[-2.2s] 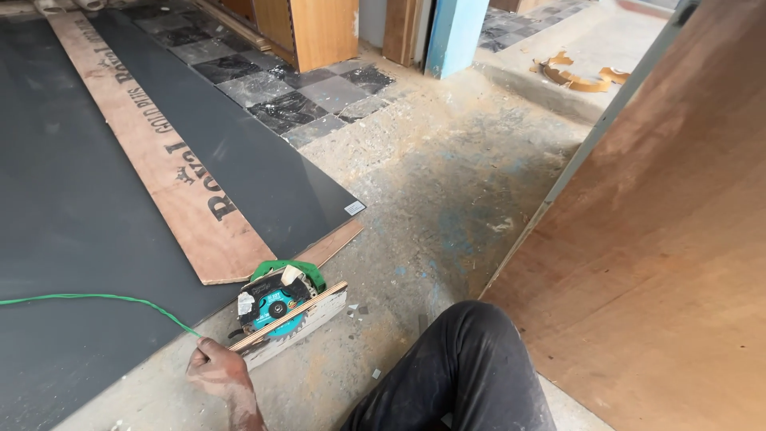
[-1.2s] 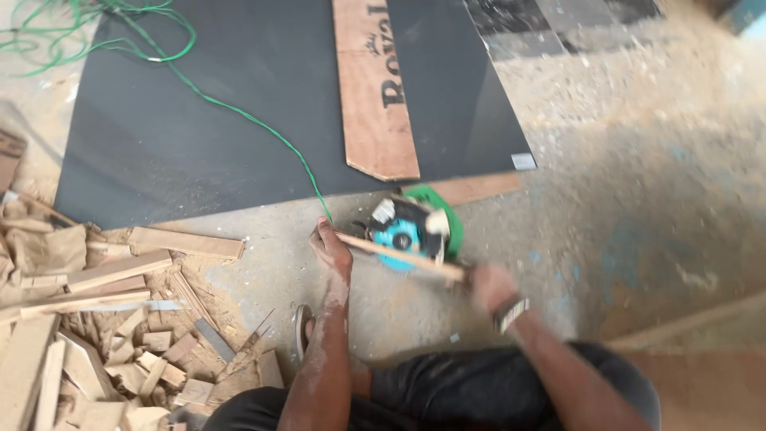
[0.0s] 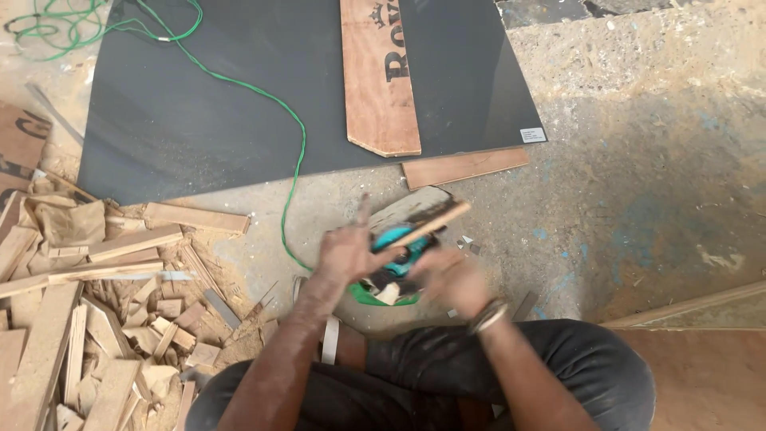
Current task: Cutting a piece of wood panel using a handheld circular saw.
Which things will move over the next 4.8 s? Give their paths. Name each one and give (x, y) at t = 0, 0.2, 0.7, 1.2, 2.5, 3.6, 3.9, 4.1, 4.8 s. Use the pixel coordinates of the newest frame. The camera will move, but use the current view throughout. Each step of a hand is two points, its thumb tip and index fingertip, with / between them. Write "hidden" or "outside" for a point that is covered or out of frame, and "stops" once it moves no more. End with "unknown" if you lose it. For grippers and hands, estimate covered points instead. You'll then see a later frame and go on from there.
green corded circular saw with plywood base plate: (399, 251) (378, 246) (367, 240) (382, 247) (402, 241) stops
left hand: (404, 258)/(358, 196) (371, 243)/(334, 195) (362, 240)/(318, 219) (326, 273)/(329, 271) (360, 267)/(365, 268) stops
right hand: (431, 267)/(424, 274) (478, 191)/(470, 175) (427, 191)/(409, 187) (458, 192)/(435, 190) (436, 191)/(445, 180) (441, 194)/(437, 193) (444, 197)/(444, 194) stops

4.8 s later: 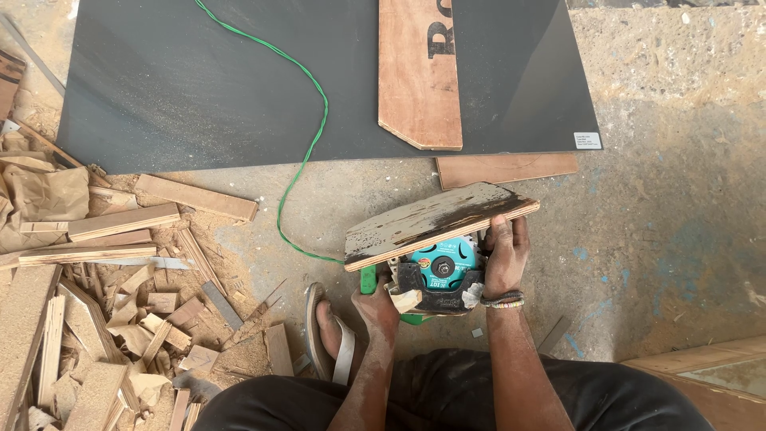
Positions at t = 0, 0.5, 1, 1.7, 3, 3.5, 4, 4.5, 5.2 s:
right hand: (500, 216)/(496, 210) (500, 212)/(489, 209) (496, 220)/(482, 217) (499, 225)/(486, 221) (495, 226)/(486, 221) (496, 226)/(489, 216) (496, 227)/(491, 215) (492, 224)/(487, 212) (487, 220)/(474, 219)

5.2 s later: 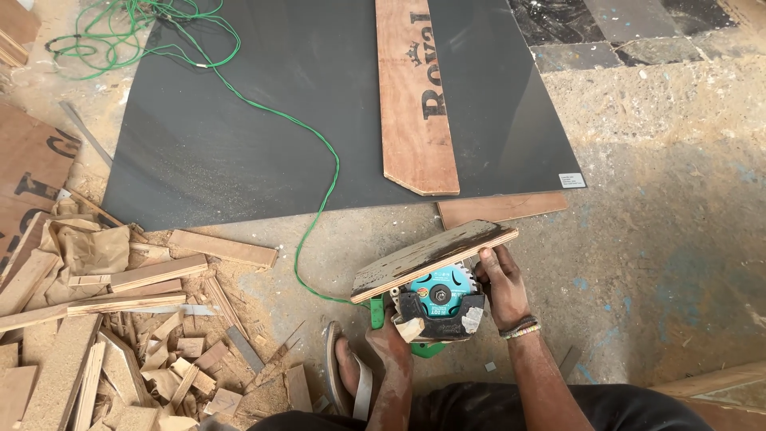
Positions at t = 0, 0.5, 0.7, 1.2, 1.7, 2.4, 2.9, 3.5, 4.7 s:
left hand: (390, 305)/(391, 299) (403, 327)/(407, 324) (405, 342)/(410, 342) (408, 340)/(413, 340) (405, 335)/(412, 334) (403, 334)/(412, 335) (407, 341)/(413, 341) (404, 338)/(410, 334) (417, 335)/(409, 331)
right hand: (485, 249)/(474, 250) (478, 241)/(472, 230) (477, 246)/(472, 234) (470, 252)/(466, 233) (470, 251)/(468, 234) (473, 278)/(476, 231) (470, 241)/(483, 213) (474, 245)/(485, 218) (438, 240)/(436, 214)

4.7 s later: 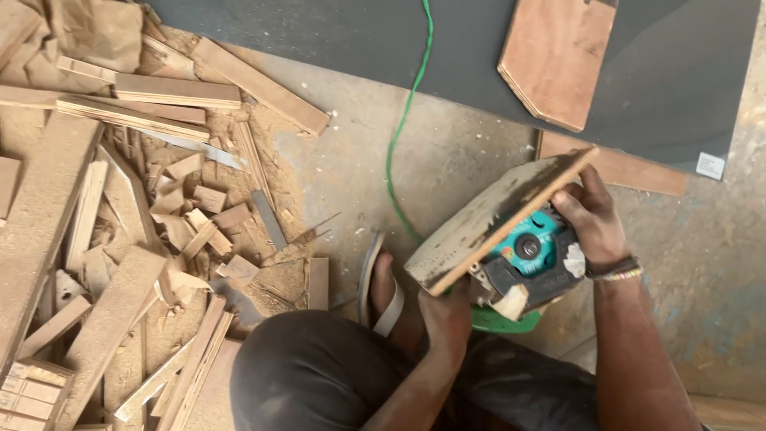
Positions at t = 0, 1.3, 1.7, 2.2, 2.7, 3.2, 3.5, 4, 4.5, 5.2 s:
green corded circular saw with plywood base plate: (512, 242) (511, 249) (506, 253) stops
left hand: (463, 282)/(454, 272) (464, 291)/(462, 283) (452, 302)/(446, 299) (450, 303)/(445, 300) (447, 303)/(444, 299) (443, 302)/(439, 301) (447, 301)/(441, 299) (451, 299)/(445, 295) stops
right hand: (555, 198)/(559, 159) (583, 173)/(562, 150) (572, 172)/(551, 143) (566, 177)/(549, 144) (558, 184)/(548, 146) (555, 184)/(548, 147) (559, 186)/(548, 148) (560, 185)/(550, 147) (590, 185)/(556, 146) (594, 187)/(552, 149)

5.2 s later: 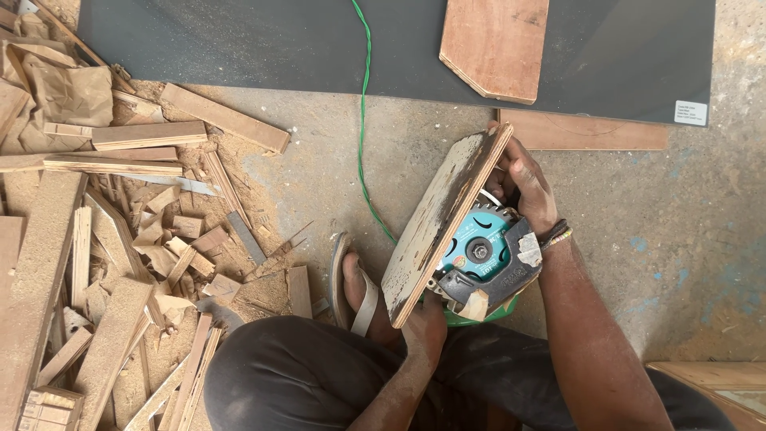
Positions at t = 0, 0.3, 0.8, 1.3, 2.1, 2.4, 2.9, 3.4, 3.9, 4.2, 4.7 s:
green corded circular saw with plywood base plate: (467, 241) (467, 242) (468, 243) (466, 240) (466, 239) (466, 240) (472, 238) (468, 240) (472, 226) (469, 225) (471, 235)
left hand: (434, 290)/(431, 289) (433, 292)/(430, 292) (435, 290)/(431, 286) (434, 287)/(430, 284) (435, 286)/(430, 284) (435, 284)/(431, 281) (432, 275)/(425, 271) (428, 270)/(425, 271) (429, 232)/(416, 232) (431, 260)/(411, 256) (435, 268)/(414, 263)
right hand: (520, 159)/(492, 128) (503, 146)/(483, 126) (500, 153)/(501, 140) (496, 154)/(497, 139) (517, 161)/(499, 141) (538, 178)/(498, 143) (558, 190)/(505, 160) (576, 211)/(522, 201) (587, 189)/(525, 182) (573, 190)/(527, 188) (473, 294)/(480, 277)

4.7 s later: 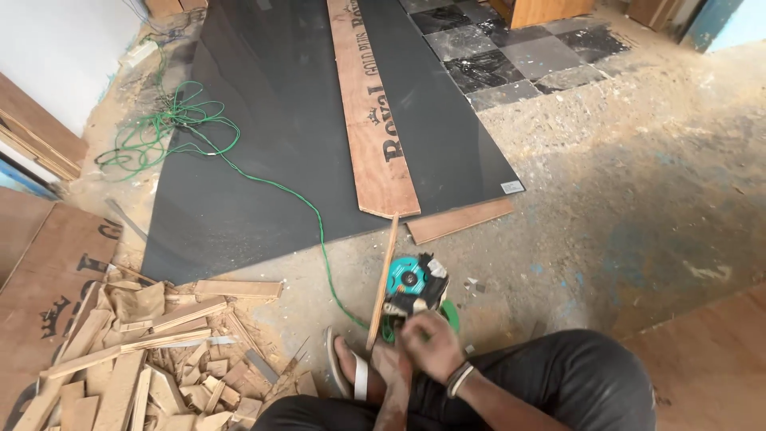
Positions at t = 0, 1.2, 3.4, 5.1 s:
green corded circular saw with plywood base plate: (413, 291) (449, 289) (340, 264) (514, 99)
left hand: (397, 321)/(387, 331) (425, 347)/(407, 324) unknown
right hand: (423, 321)/(424, 309) (437, 310)/(430, 309) (345, 314)/(342, 303) (518, 111)/(516, 110)

